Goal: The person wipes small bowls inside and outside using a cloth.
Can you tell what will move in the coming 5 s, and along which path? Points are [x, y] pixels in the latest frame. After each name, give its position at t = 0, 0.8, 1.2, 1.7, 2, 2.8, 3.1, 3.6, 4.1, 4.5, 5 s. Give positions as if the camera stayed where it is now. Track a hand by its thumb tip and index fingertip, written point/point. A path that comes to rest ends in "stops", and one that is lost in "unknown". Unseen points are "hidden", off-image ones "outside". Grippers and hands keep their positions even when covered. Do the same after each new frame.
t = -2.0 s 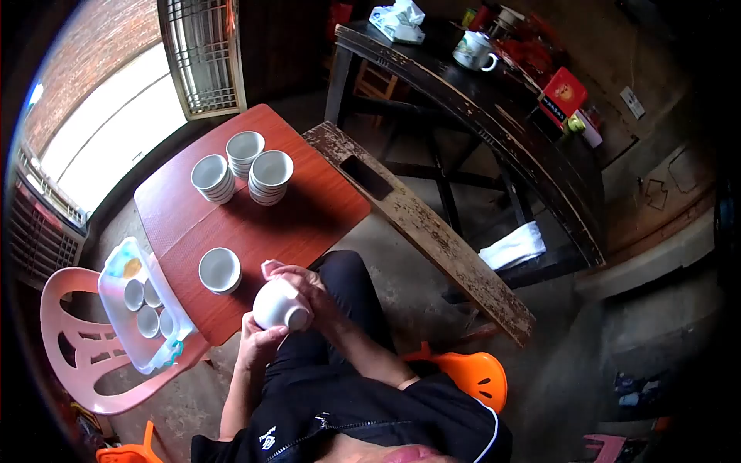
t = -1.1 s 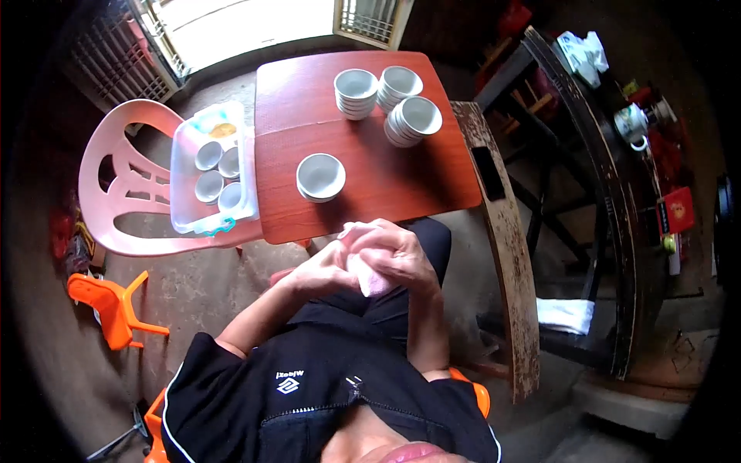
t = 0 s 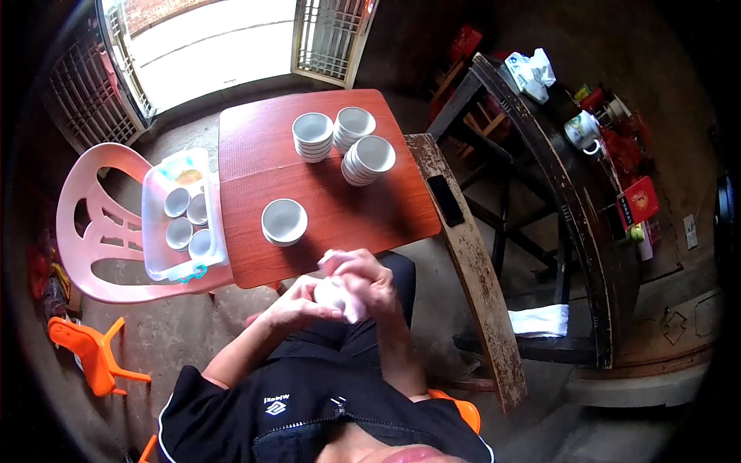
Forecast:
small white bowl: [332, 294] [325, 283] [344, 291] [327, 273] [333, 298] [325, 273] [319, 297] [319, 300] [327, 297] [323, 280] [341, 291]
pink cloth: [352, 296] [348, 259] [352, 258] [351, 289] [344, 310] [340, 295] [332, 305] [330, 309] [341, 290] [340, 301] [357, 260]
left hand: [339, 314]/[347, 292] [318, 293]/[338, 270] [344, 318]/[347, 302] [318, 292]/[339, 262] [344, 329]/[355, 290] [310, 278]/[333, 261] [320, 305]/[341, 274] [331, 317]/[343, 292] [341, 319]/[345, 301] [313, 294]/[335, 268] [345, 314]/[345, 298]
right hand: [349, 281]/[340, 276] [341, 285]/[332, 270] [347, 272]/[344, 261] [355, 284]/[343, 263] [337, 302]/[329, 291] [350, 290]/[342, 274] [334, 292]/[320, 291] [330, 296]/[319, 290] [339, 276]/[327, 272] [348, 292]/[336, 274] [358, 275]/[350, 263]

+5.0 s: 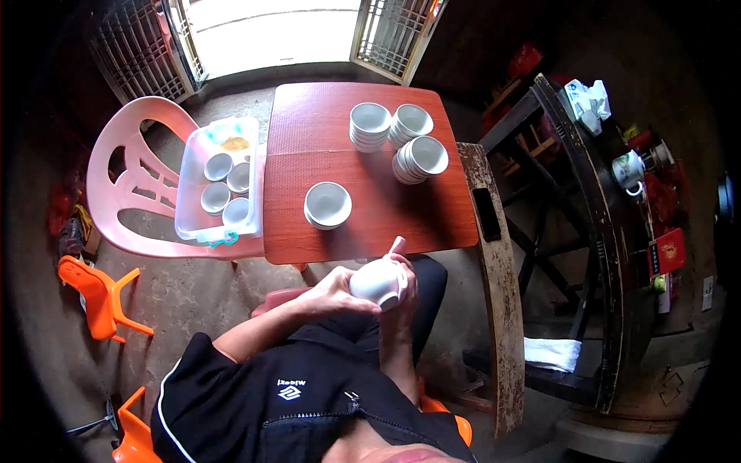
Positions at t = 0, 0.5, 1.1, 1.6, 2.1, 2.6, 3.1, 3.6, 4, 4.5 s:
small white bowl: [376, 285] [370, 265] [378, 280] [372, 260] [380, 279] [370, 265] [381, 274] [394, 252] [396, 308] [386, 279]
pink cloth: [398, 257] [388, 282] [402, 259] [392, 277] [405, 251] [400, 271] [417, 248] [414, 282] [432, 282] [415, 287]
left hand: [377, 308]/[379, 293] [358, 264]/[383, 252] [375, 302]/[382, 284] [358, 262]/[380, 251] [375, 300]/[382, 280] [339, 254]/[367, 249] [370, 292]/[380, 262] [359, 241]/[388, 244] [387, 267]/[391, 266] [389, 256]/[393, 255]
right hand: [396, 271]/[390, 258] [396, 284]/[389, 263] [387, 272]/[393, 256] [386, 280]/[393, 254] [403, 265]/[392, 254] [392, 288]/[389, 270] [405, 277]/[394, 260] [398, 285]/[432, 269] [432, 294]/[425, 282] [422, 290]/[429, 269]

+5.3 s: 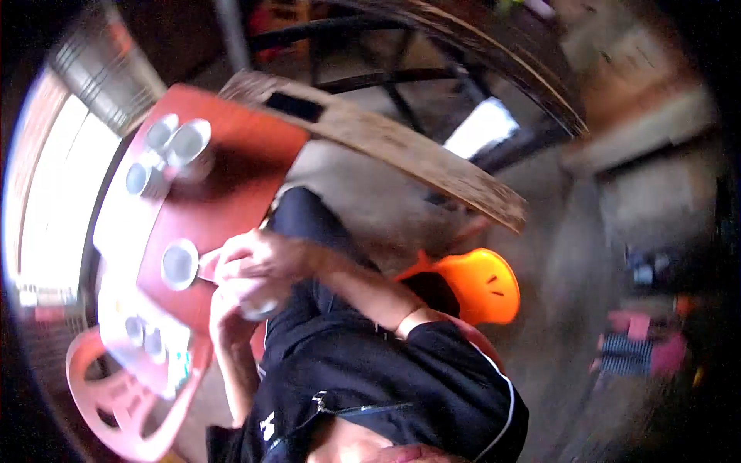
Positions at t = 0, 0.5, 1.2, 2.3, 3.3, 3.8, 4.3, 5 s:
small white bowl: [257, 296] [238, 300] [200, 268] [204, 273] [235, 295] [237, 290] [215, 263] [209, 267]
pink cloth: [227, 273] [225, 275] [218, 274] [214, 268] [230, 277] [224, 264] [220, 243] [223, 251]
left hand: [226, 296]/[236, 267] [227, 312]/[235, 284] [193, 284]/[204, 257] [218, 287]/[220, 270] [226, 299]/[236, 279] [221, 298]/[229, 278] [237, 280]/[240, 272] [213, 278]/[211, 257]
right hand: [228, 276]/[219, 269] [214, 262]/[206, 267] [216, 282]/[207, 238] [227, 284]/[212, 275] [222, 264]/[214, 271] [218, 243]/[206, 256] [220, 240]/[208, 229] [239, 257]/[226, 243]

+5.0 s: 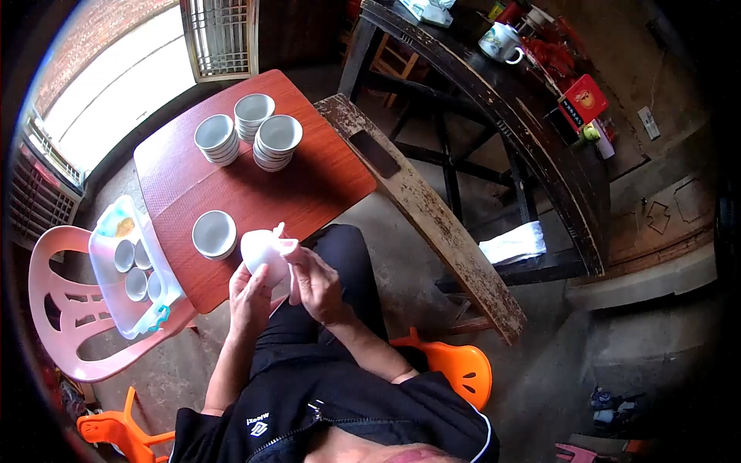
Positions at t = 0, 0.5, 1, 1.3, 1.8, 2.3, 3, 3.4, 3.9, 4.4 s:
small white bowl: [264, 256] [276, 254] [248, 267] [251, 277] [255, 268] [252, 267] [253, 261] [260, 257] [262, 261] [254, 253]
pink cloth: [287, 250] [300, 266] [251, 296] [257, 311] [283, 290] [270, 285] [266, 282] [269, 278] [258, 290] [255, 279]
left hand: [262, 267]/[267, 247] [269, 260]/[262, 229] [226, 248]/[251, 244] [231, 255]/[264, 257] [246, 265]/[245, 244] [253, 271]/[243, 239] [241, 257]/[251, 242] [249, 248]/[257, 241] [258, 256]/[263, 243] [258, 253]/[258, 241]
right hand: [299, 263]/[294, 245] [300, 259]/[291, 248] [251, 319]/[240, 299] [262, 332]/[243, 298] [275, 308]/[266, 293] [270, 283]/[263, 277] [268, 290]/[263, 280] [266, 292]/[261, 279] [258, 310]/[248, 289] [260, 302]/[253, 281]

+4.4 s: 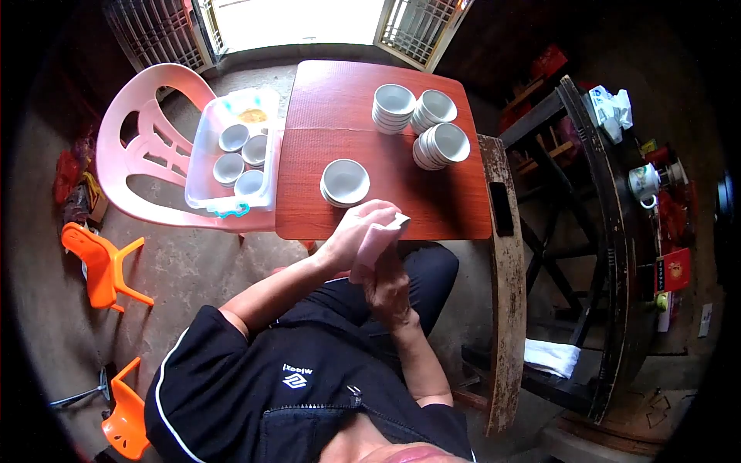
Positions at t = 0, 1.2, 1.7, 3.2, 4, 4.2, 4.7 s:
small white bowl: [391, 226] [398, 237] [387, 241] [425, 232] [407, 238] [409, 234] [399, 237]
pink cloth: [375, 247] [387, 256] [368, 268] [460, 238] [426, 249] stops
left hand: [397, 228]/[399, 219] [399, 220]/[404, 223] [393, 203]/[407, 228] [407, 251]/[414, 215] [397, 264]/[410, 217] [392, 254]/[404, 208] [387, 263]/[404, 218]
right hand: [365, 268]/[372, 247] [376, 267]/[378, 258] [376, 277]/[377, 259] [429, 260]/[427, 252] [412, 259]/[411, 249] [415, 253]/[414, 242] [420, 253]/[419, 237]

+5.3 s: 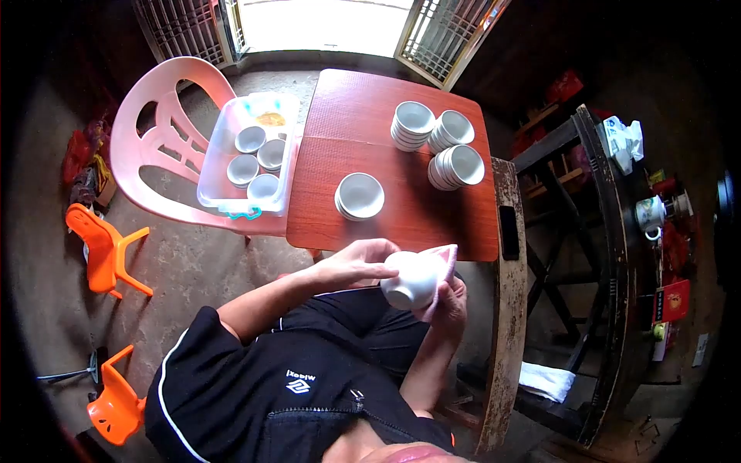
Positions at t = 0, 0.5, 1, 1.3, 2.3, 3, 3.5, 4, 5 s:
small white bowl: [410, 280] [385, 271] [391, 292] [395, 303] [408, 272] [415, 271] [419, 278] [414, 287] [426, 260]
pink cloth: [440, 272] [395, 261] [382, 291] [410, 294] [418, 293] [436, 260] [427, 254] [425, 262] [454, 258]
left hand: [396, 281]/[403, 257] [390, 285]/[402, 274] [386, 306]/[389, 299] [392, 315]/[396, 312] [392, 287]/[402, 276] [406, 266]/[418, 258] [409, 304]/[416, 294] [394, 314]/[405, 306] [414, 260]/[424, 253]
right hand: [434, 281]/[431, 265] [390, 279]/[394, 257] [385, 282]/[379, 269] [400, 277]/[396, 268] [415, 276]/[424, 256] [435, 271]/[439, 243] [442, 258]/[419, 241] [436, 265]/[414, 258] [438, 273]/[457, 251]

